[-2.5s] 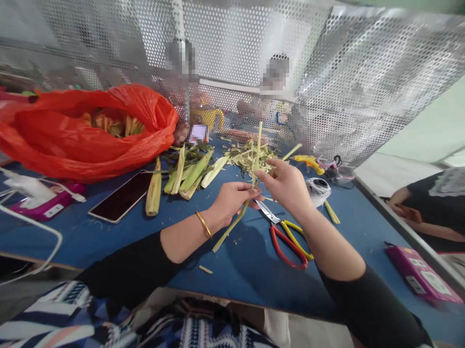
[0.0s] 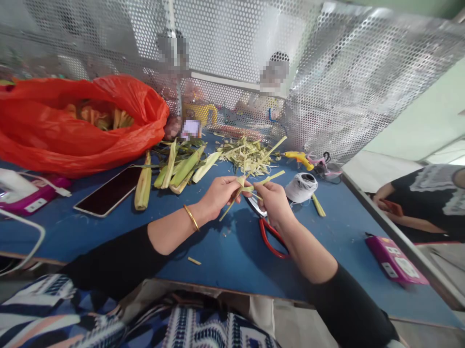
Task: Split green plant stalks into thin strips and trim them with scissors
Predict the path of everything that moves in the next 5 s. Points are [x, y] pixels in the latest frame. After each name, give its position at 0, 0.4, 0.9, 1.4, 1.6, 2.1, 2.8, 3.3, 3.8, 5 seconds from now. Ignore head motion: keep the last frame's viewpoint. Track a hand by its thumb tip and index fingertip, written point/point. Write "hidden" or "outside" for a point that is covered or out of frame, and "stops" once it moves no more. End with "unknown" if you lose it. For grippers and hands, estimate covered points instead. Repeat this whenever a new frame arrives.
pale green bundle of thin plant strips: [243, 187] [240, 185] [239, 184] [246, 192] [248, 192] [246, 192] [255, 192] [242, 186] [241, 186] [246, 187]
left hand: [246, 180]/[252, 188] [245, 175]/[250, 189] [241, 179]/[245, 191] [258, 190]/[250, 196] [257, 191]/[249, 190] [255, 188]/[246, 192] [258, 195]/[255, 193] [243, 180]/[241, 178] [244, 182]/[243, 181] [249, 187]/[250, 188]
right hand: [251, 182]/[257, 194] [244, 184]/[252, 198] [249, 189]/[242, 191] [254, 185]/[248, 190] [253, 185]/[250, 191] [252, 185]/[247, 191] [256, 186]/[253, 194] [248, 194]/[239, 182] [265, 177]/[259, 182] [255, 184]/[255, 193]

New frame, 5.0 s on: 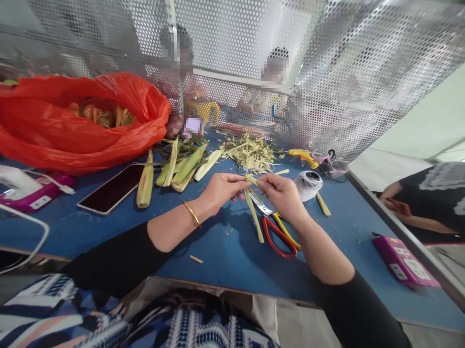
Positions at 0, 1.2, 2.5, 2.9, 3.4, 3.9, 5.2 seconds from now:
pale green bundle of thin plant strips: [249, 185] [253, 206] [259, 203] [246, 186] stops
left hand: [252, 185]/[253, 185] [257, 209]/[255, 215] [261, 211]/[261, 216] [256, 189]/[251, 193] [255, 185]/[249, 190] [253, 187]/[249, 186] [248, 180]/[250, 187]
right hand: [259, 182]/[258, 191] [255, 189]/[256, 196] [287, 164]/[286, 169] [261, 185]/[259, 189] [250, 190]/[245, 192] [243, 203]/[240, 212] [255, 177]/[254, 187]

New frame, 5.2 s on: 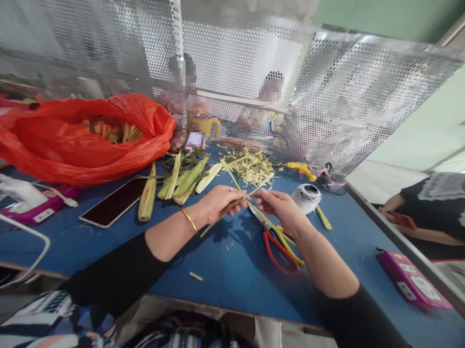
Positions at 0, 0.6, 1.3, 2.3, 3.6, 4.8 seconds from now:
pale green bundle of thin plant strips: [244, 196] [248, 203] [251, 210] [241, 191] [245, 191] [241, 193]
left hand: [247, 192]/[249, 200] [253, 200]/[251, 210] [258, 217]/[251, 226] [240, 186]/[246, 192] [249, 196]/[250, 191] [247, 191]/[246, 191]
right hand: [254, 190]/[253, 199] [257, 186]/[262, 203] [249, 200]/[253, 209] [256, 193]/[253, 193] [236, 203]/[237, 212] [234, 204]/[236, 212]

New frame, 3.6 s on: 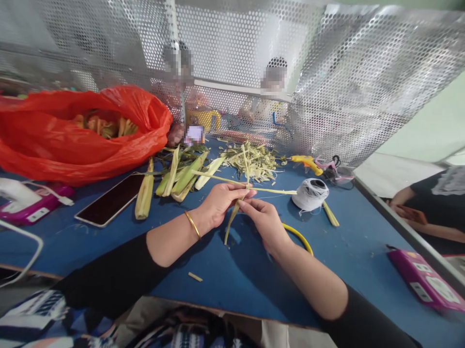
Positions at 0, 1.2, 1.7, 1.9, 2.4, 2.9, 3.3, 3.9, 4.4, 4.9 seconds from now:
pale green bundle of thin plant strips: [246, 189] [243, 190] [249, 191] [263, 185] [256, 194] [247, 190] [247, 191] [251, 196] [255, 202] [250, 193]
left hand: [251, 193]/[252, 187] [249, 188]/[248, 188] [248, 182]/[254, 191] [231, 170]/[230, 177] [262, 195]/[260, 201] [254, 185]/[252, 194] [252, 194]/[249, 199] [253, 190]/[255, 203] [256, 202]/[254, 212] [252, 192]/[251, 204]
right hand: [237, 201]/[238, 211] [235, 202]/[237, 211] [258, 187]/[259, 191] [271, 179]/[272, 186] [262, 184]/[261, 190] [251, 197]/[256, 210] [252, 200]/[258, 212] [258, 185]/[257, 197] [269, 179]/[269, 196] [256, 168]/[258, 176]

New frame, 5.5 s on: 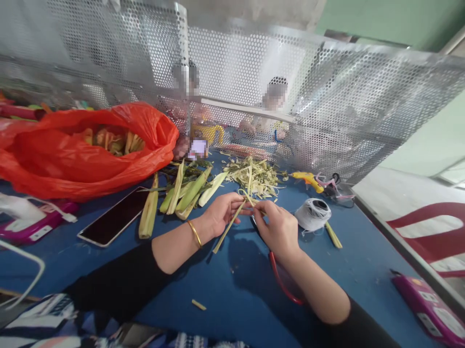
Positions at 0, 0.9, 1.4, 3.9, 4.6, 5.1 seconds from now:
left hand: [244, 199]/[250, 202] [252, 204]/[252, 204] [255, 205]/[252, 206] [249, 199]/[246, 197] [246, 202]/[247, 201] [246, 194]/[243, 194]
right hand: [258, 208]/[254, 213] [259, 206]/[254, 209] [253, 201]/[257, 210] [260, 195]/[260, 206] [294, 184]/[298, 191] [288, 190]/[291, 189]

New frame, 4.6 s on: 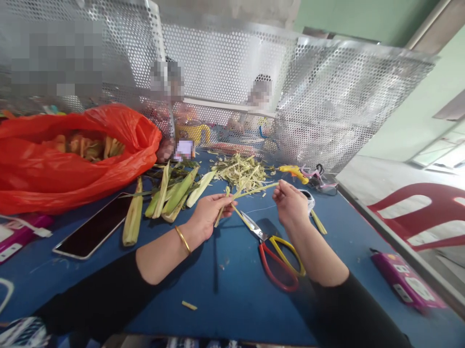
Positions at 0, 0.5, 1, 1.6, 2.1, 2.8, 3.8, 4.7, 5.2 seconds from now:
pale green bundle of thin plant strips: [230, 198] [225, 192] [228, 192] [231, 195] [228, 197] [232, 199] [238, 203] [248, 222] [250, 224]
left hand: [233, 199]/[233, 198] [232, 191]/[229, 191] [232, 194]/[231, 192] [237, 195]/[233, 195] [233, 195]/[230, 196] [237, 200]/[236, 199] [242, 205]/[244, 208] [251, 223]/[247, 232] [256, 234]/[250, 243]
right hand: [278, 176]/[282, 183] [272, 183]/[275, 182] [262, 186]/[266, 192] [260, 189]/[262, 199] [273, 182]/[269, 194] [270, 180]/[266, 186] [244, 202]/[246, 208] [246, 200]/[249, 209] [258, 184]/[260, 195]

